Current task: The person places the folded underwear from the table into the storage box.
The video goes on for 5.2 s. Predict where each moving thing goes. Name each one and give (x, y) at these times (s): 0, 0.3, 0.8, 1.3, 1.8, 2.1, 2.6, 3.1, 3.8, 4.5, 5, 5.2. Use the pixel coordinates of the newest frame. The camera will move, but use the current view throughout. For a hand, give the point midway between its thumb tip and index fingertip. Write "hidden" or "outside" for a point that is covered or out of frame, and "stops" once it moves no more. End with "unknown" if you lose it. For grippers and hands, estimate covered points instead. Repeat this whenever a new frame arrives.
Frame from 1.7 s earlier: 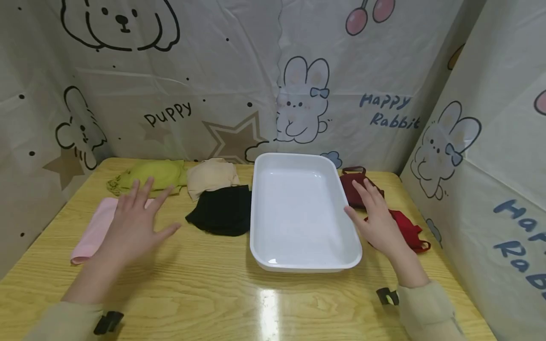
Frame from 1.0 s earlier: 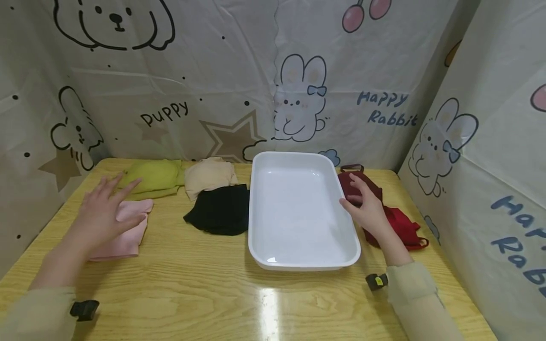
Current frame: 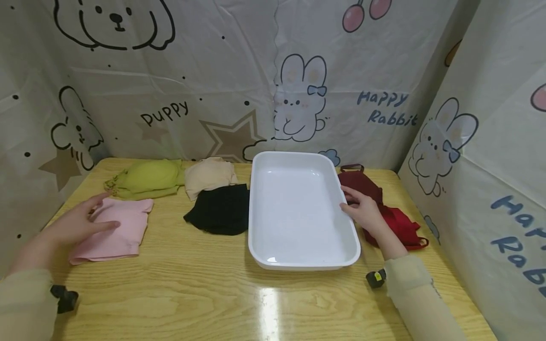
pink folded underwear: (114, 229) (115, 230) (115, 232) (116, 229) (117, 224) (120, 222) (129, 214) (138, 202) (144, 189) (160, 174) (184, 168) (201, 168)
left hand: (120, 206) (116, 208) (115, 210) (115, 206) (113, 204) (121, 204) (128, 198) (135, 189) (135, 178) (150, 159) (176, 152) (190, 151)

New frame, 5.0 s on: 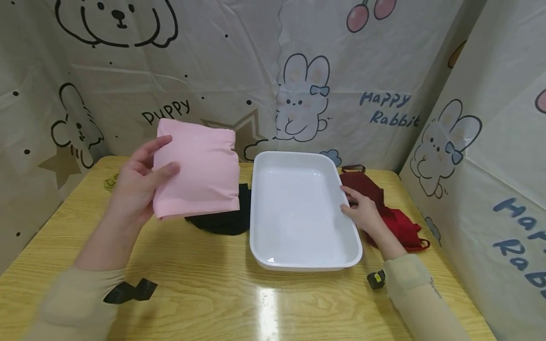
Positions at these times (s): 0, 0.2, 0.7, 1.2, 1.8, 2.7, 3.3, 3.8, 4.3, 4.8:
pink folded underwear: (196, 170) (212, 169) (249, 176) (272, 187) (294, 202) (302, 221) (302, 232) (300, 233) stops
left hand: (179, 151) (193, 151) (231, 160) (255, 173) (280, 190) (296, 209) (298, 219) (294, 223) (292, 228) (292, 223)

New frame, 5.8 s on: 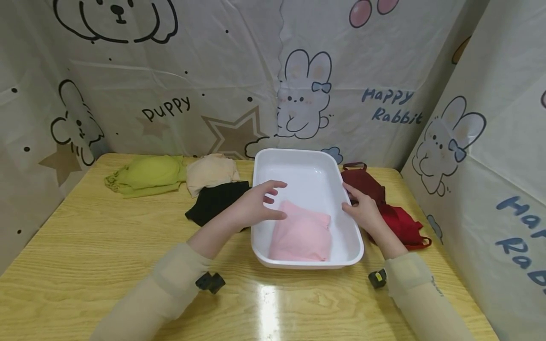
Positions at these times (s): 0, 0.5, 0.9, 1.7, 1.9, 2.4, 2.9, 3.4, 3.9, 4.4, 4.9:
black folded underwear: (217, 202) (217, 202) (217, 202) (217, 202) (217, 202) (217, 202) (217, 202) (217, 202) (224, 206) (223, 218) (221, 223)
left hand: (286, 200) (280, 192) (271, 189) (243, 187) (236, 186) (225, 187) (222, 188) (222, 193) (222, 196) (223, 202) (222, 205)

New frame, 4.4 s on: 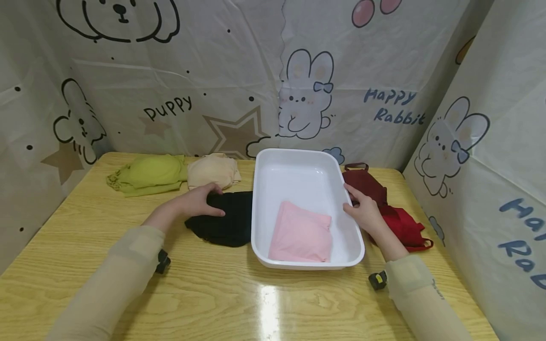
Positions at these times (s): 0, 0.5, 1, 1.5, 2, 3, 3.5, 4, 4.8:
black folded underwear: (223, 218) (220, 223) (220, 221) (216, 218) (218, 215) (209, 198) (212, 185) (228, 167) (246, 147)
left hand: (224, 202) (222, 205) (220, 204) (216, 199) (214, 196) (207, 177) (211, 163) (225, 148) (244, 130)

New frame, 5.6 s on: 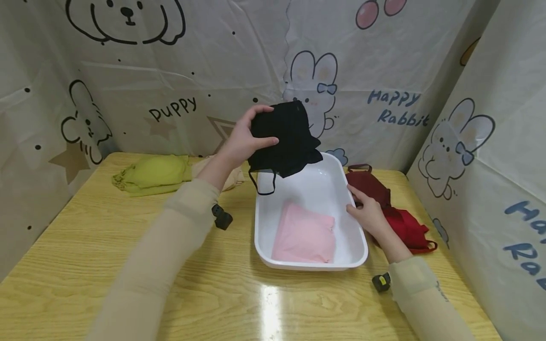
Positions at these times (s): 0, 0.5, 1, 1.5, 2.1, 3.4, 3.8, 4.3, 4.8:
black folded underwear: (284, 139) (294, 147) (296, 167) (294, 180) (295, 184) stops
left hand: (275, 126) (285, 137) (292, 154) (294, 168) (296, 174) (289, 176) (289, 173) (290, 169) (293, 162)

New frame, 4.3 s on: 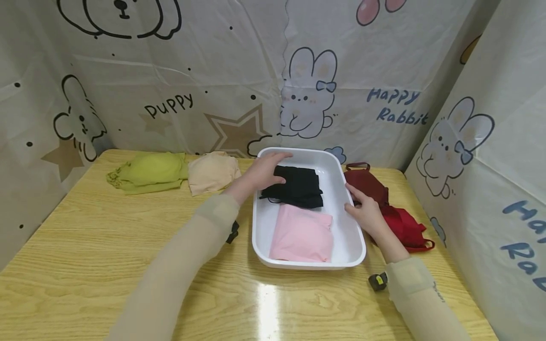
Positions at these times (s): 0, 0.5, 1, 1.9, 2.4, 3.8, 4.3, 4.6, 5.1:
left hand: (288, 168) (291, 161) (290, 158) (269, 155) (253, 152) (215, 156) (209, 157) stops

